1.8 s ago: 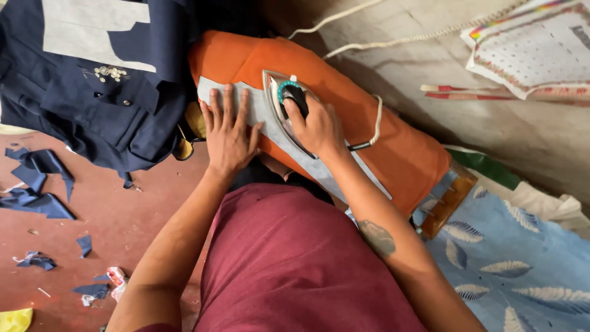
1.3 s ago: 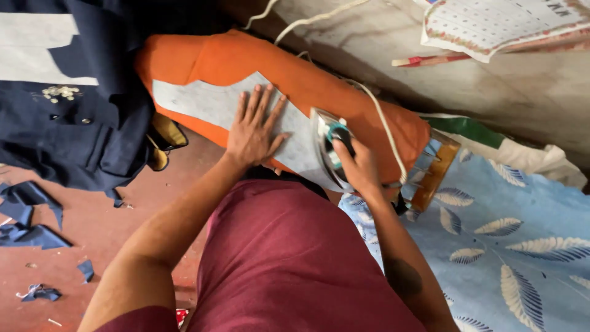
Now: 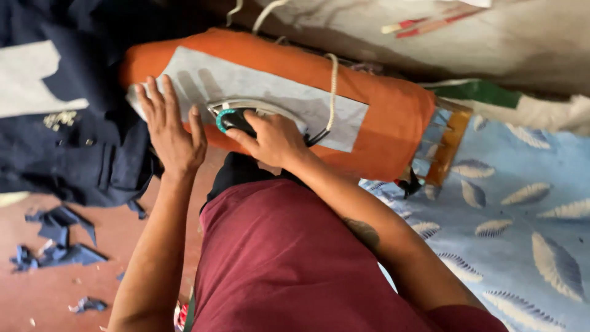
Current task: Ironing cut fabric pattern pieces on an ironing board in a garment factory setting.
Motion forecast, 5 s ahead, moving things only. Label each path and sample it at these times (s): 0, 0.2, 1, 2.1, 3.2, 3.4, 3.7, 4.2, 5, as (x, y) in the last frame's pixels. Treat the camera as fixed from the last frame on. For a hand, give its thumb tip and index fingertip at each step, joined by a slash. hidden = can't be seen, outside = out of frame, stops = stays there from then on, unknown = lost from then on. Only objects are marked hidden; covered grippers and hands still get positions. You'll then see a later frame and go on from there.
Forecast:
steel clothes iron with black and teal handle: (254, 122) (285, 126) (321, 110) (348, 129) (362, 122) (365, 115) (364, 112) (404, 166) (337, 148)
left hand: (196, 108)/(167, 78) (247, 98)/(233, 66) (267, 103)/(254, 66) (264, 104)/(250, 67) (306, 113)/(305, 77) (307, 112)/(306, 77) (308, 115)/(306, 80) (333, 132)/(323, 98) (229, 177)/(201, 164)
right hand: (231, 131)/(248, 124) (276, 125)/(286, 125) (325, 95)/(329, 99) (350, 126)/(356, 122) (373, 108)/(380, 111) (377, 99)/(382, 103) (372, 100)/(380, 97) (417, 152)/(417, 159) (337, 139)/(346, 137)

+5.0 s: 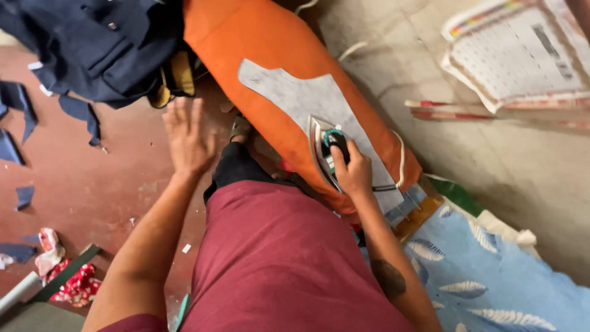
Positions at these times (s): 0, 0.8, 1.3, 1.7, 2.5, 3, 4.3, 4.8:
steel clothes iron with black and teal handle: (329, 152) (249, 85) (249, 90) (253, 90) (249, 91) (263, 106) (338, 135) (287, 84)
left hand: (217, 130)/(202, 100) (205, 118)/(212, 122) (156, 163)/(260, 137) (93, 308)/(255, 192) (210, 184)/(209, 202) (214, 210)/(207, 208) (185, 157)/(185, 159) (178, 154)/(179, 155)
right hand: (334, 143)/(341, 147) (241, 74)/(260, 85) (240, 72)/(254, 67) (241, 73)/(252, 71) (234, 72)/(250, 78) (250, 86)/(262, 87) (337, 128)/(343, 127) (272, 80)/(289, 84)

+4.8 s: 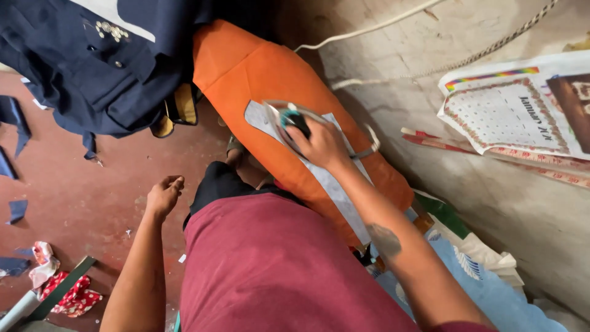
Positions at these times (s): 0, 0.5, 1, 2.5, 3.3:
steel clothes iron with black and teal handle: (295, 126) (295, 143) (352, 211) (302, 154) (304, 163)
light grey fabric pattern piece with navy reverse: (111, 11) hidden hidden (185, 56) (215, 63)
left hand: (181, 179)/(181, 178) (228, 145)/(230, 144) (250, 124)/(238, 119) (244, 101)/(257, 91) (251, 100)/(259, 86)
right hand: (282, 125)/(297, 125) (285, 144)/(295, 146) (351, 210)/(358, 218) (297, 144)/(307, 153) (298, 156)/(311, 166)

